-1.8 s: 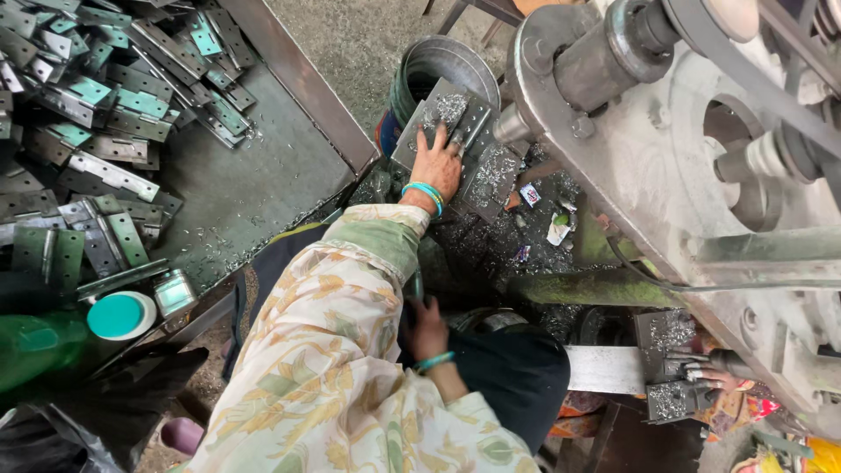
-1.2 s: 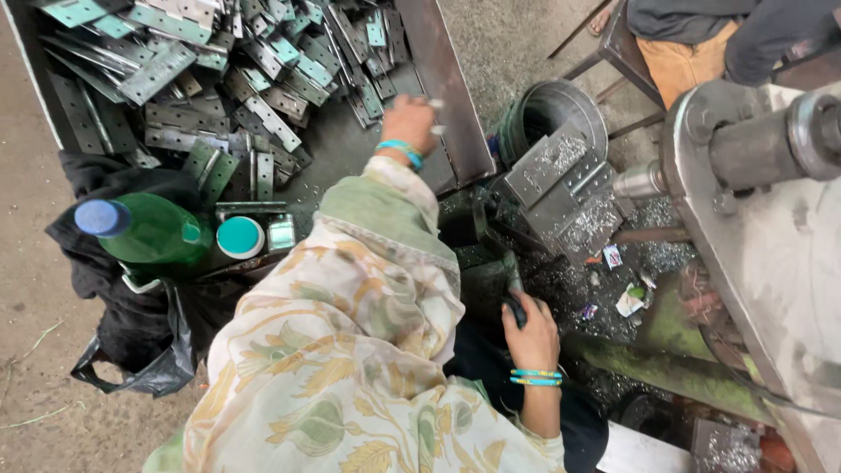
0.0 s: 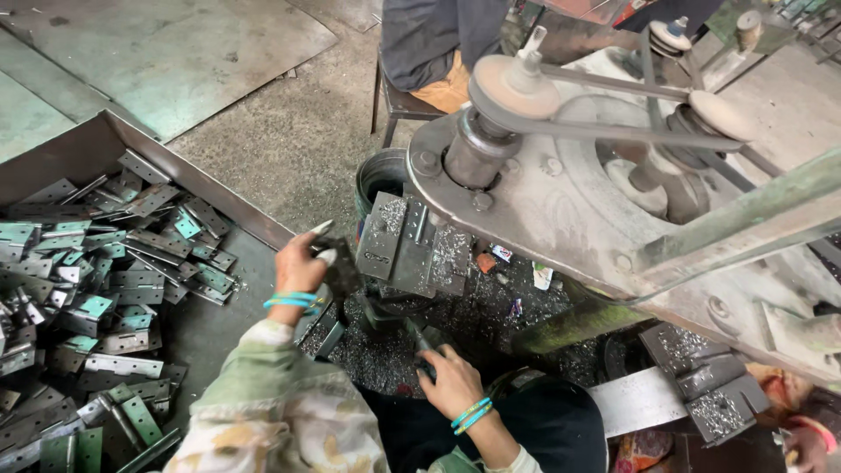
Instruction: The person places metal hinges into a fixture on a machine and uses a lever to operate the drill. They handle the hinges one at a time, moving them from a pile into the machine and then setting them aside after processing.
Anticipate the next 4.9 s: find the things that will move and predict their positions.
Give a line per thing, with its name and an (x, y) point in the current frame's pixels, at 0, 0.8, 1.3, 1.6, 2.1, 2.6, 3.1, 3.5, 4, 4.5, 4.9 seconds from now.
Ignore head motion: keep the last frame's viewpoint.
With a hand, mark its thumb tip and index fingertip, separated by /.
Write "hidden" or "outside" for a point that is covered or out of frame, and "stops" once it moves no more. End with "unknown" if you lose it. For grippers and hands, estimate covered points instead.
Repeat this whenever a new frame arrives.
steel hinge: (339, 269) (404, 254) (403, 256) (405, 251) (415, 247) (414, 252) (417, 236) (419, 234) (417, 233) (419, 218) (420, 211)
drill lever with black knob: (413, 334) (419, 324) (417, 322) (416, 322) (416, 324) (415, 327) (411, 323) (413, 325) (416, 351) stops
left hand: (329, 251)/(320, 226) (382, 268)/(380, 243) (378, 266)/(379, 258) (380, 256)/(377, 252) (399, 263)/(396, 256) (399, 274)/(399, 260) (409, 266)/(407, 259) (413, 263)/(408, 258) (405, 264)/(402, 255) (414, 252)/(414, 242) (412, 240)/(413, 231)
right hand: (420, 370)/(421, 351) (419, 359)/(421, 341) (418, 355)/(420, 336) (419, 352)/(420, 333) (417, 348)/(420, 333) (419, 359)/(423, 333) (419, 353)/(426, 317) (417, 355)/(426, 316) (412, 389)/(419, 343) (415, 396)/(419, 372) (418, 397)/(419, 372)

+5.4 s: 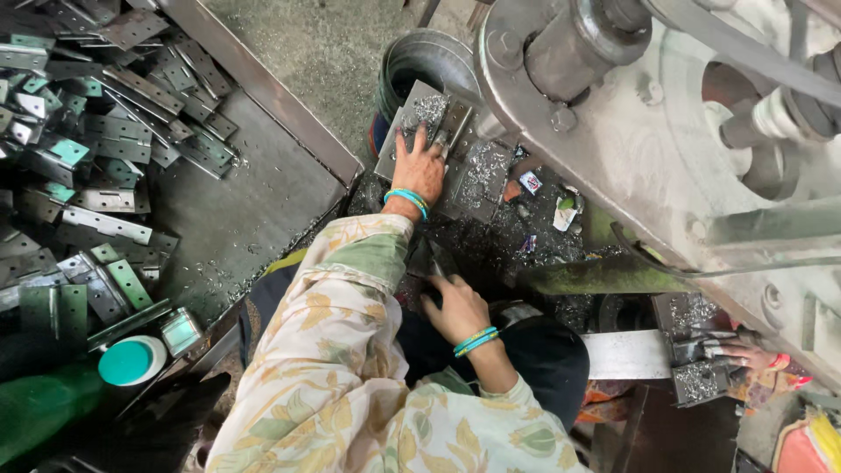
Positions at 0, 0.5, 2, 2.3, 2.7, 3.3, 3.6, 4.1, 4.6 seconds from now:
steel hinge: (455, 127) (453, 120) (441, 196) (443, 212) (444, 241) (432, 212) (439, 191) (444, 174) (445, 163)
drill lever with black knob: (432, 261) (421, 283) (442, 295) (438, 292) (442, 309) (442, 309) (442, 309) (438, 268) (428, 286)
left hand: (443, 163)/(442, 146) (439, 165)/(442, 144) (423, 228)/(423, 214) (425, 241)/(425, 225) (424, 229)/(419, 216) (397, 200)/(404, 171) (412, 202)/(421, 182) (424, 194)/(423, 186) (429, 190)/(425, 184)
right hand: (425, 300)/(432, 280) (410, 326)/(415, 305) (430, 321)/(436, 298) (428, 322)/(435, 296) (460, 268)/(489, 236) (441, 244)/(446, 222) (434, 237)/(432, 207) (431, 308)/(445, 266) (416, 319)/(435, 277)

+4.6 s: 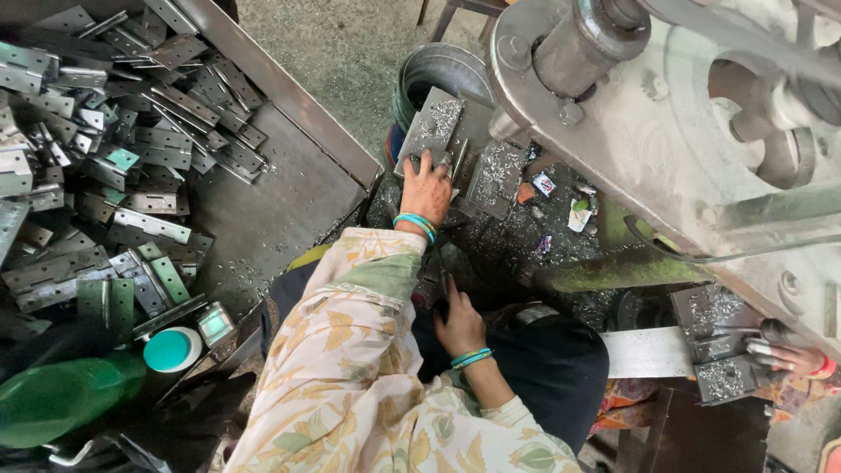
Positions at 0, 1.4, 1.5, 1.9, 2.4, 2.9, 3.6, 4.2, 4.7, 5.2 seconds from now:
steel hinge: (460, 160) (461, 153) (462, 161) (464, 144) (468, 137) (469, 124) (471, 126) (468, 131) (471, 125) (463, 137)
drill lever with black knob: (444, 279) (441, 279) (441, 282) (451, 256) (447, 258) (448, 248) (446, 257) (444, 264) (446, 276) (448, 280)
left hand: (444, 187)/(441, 181) (446, 186)/(446, 176) (447, 189)/(445, 181) (449, 173)/(450, 160) (453, 164)/(453, 156) (456, 165)/(454, 157) (456, 161)/(456, 148) (454, 167)/(452, 155) (457, 167)/(457, 153) (449, 180)/(451, 167)
right hand: (433, 312)/(451, 270) (430, 318)/(445, 277) (432, 321)/(446, 279) (443, 298)/(454, 261) (446, 296)/(453, 261) (448, 286)/(455, 254) (444, 297)/(452, 262) (442, 301)/(446, 275) (439, 313)/(443, 288) (441, 315)/(443, 294)

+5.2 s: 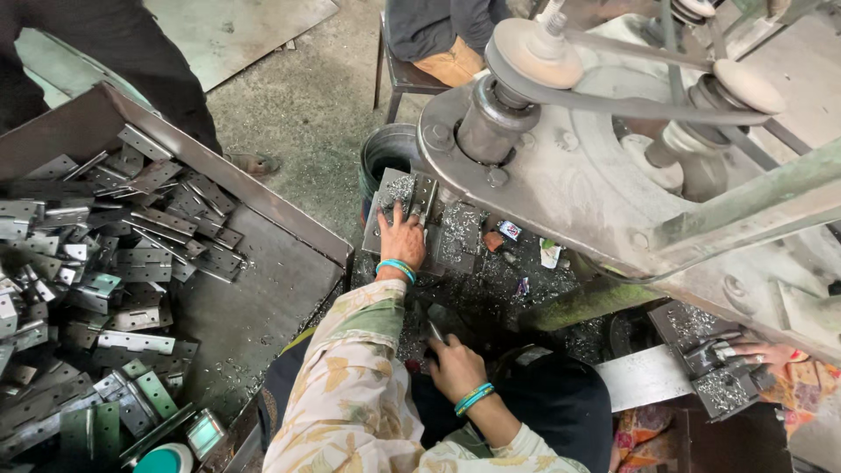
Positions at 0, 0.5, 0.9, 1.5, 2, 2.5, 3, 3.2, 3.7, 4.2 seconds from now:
steel hinge: (135, 343) (135, 343) (135, 343) (135, 343) (150, 287) (260, 268) (404, 236) (405, 234) (411, 227) (408, 239)
drill lever with black knob: (432, 328) (434, 341) (429, 309) (411, 297) (410, 293) (413, 295) (418, 301) (422, 300) (421, 307) (417, 302)
left hand: (418, 236)/(419, 224) (421, 231)/(420, 216) (341, 254)/(339, 230) (243, 295)/(234, 280) (177, 301)/(176, 292) (246, 258)/(234, 235) (392, 243)/(378, 221) (392, 258)/(388, 232) (410, 269)/(411, 261) (377, 238)/(352, 205)
right hand: (433, 364)/(432, 343) (431, 380)/(431, 356) (436, 349)/(436, 322) (428, 332)/(432, 310) (423, 332)/(427, 310) (423, 334)/(426, 313) (423, 332)/(428, 310) (422, 328)/(428, 307) (422, 330)/(428, 312) (422, 339)/(427, 312)

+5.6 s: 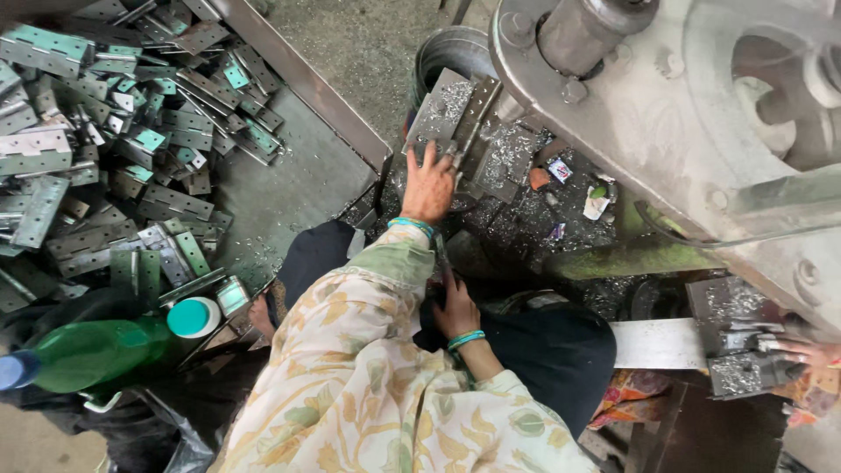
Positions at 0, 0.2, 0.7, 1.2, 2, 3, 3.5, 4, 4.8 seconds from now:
steel hinge: (465, 147) (461, 138) (467, 136) (468, 125) (454, 172) (443, 208) (435, 182) (436, 174) (456, 164)
drill lever with black knob: (443, 260) (448, 250) (444, 259) (443, 256) (445, 275) (449, 277) (449, 277) (446, 274) (441, 269)
left hand: (453, 181)/(454, 163) (450, 174)/(453, 154) (452, 164)/(453, 154) (454, 162)/(453, 151) (448, 211)/(441, 196) (410, 192)/(407, 182) (390, 181)/(394, 141) (413, 214)/(418, 184) (437, 194)/(441, 176)
right hand: (433, 302)/(448, 263) (446, 283)/(454, 254) (444, 290)/(450, 270) (444, 283)/(449, 265) (439, 303)/(446, 283) (446, 245)/(479, 207) (445, 213)/(442, 196) (425, 243)/(426, 213) (436, 315)/(438, 292)

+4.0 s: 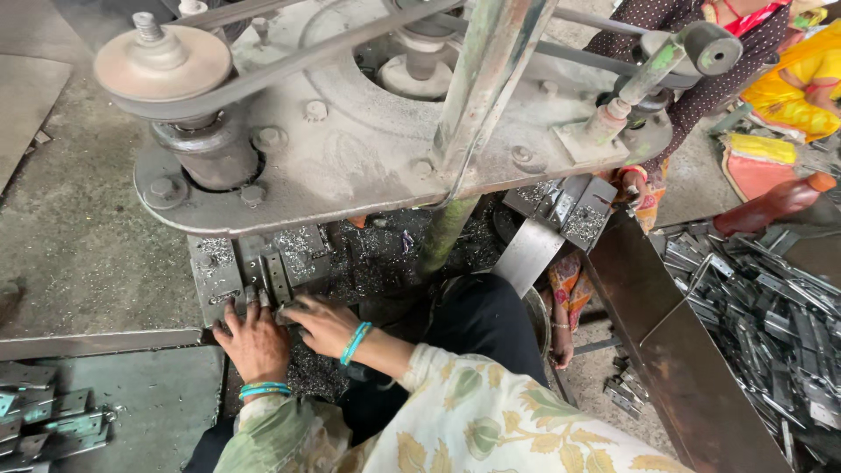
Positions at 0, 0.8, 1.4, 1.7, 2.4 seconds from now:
steel hinge: (268, 279) (283, 255) (284, 249) (285, 243) (284, 239)
drill lever with black knob: (333, 347) (334, 343) (354, 364) (345, 349) (338, 346)
left hand: (280, 320)/(264, 296) (288, 288)/(281, 272) (295, 280)/(284, 262) (296, 274)/(288, 264) (293, 268)/(285, 258)
right hand: (305, 335)/(285, 313) (368, 377)/(355, 358) (370, 387)/(365, 368) (366, 367)/(357, 347) (358, 367)/(352, 345)

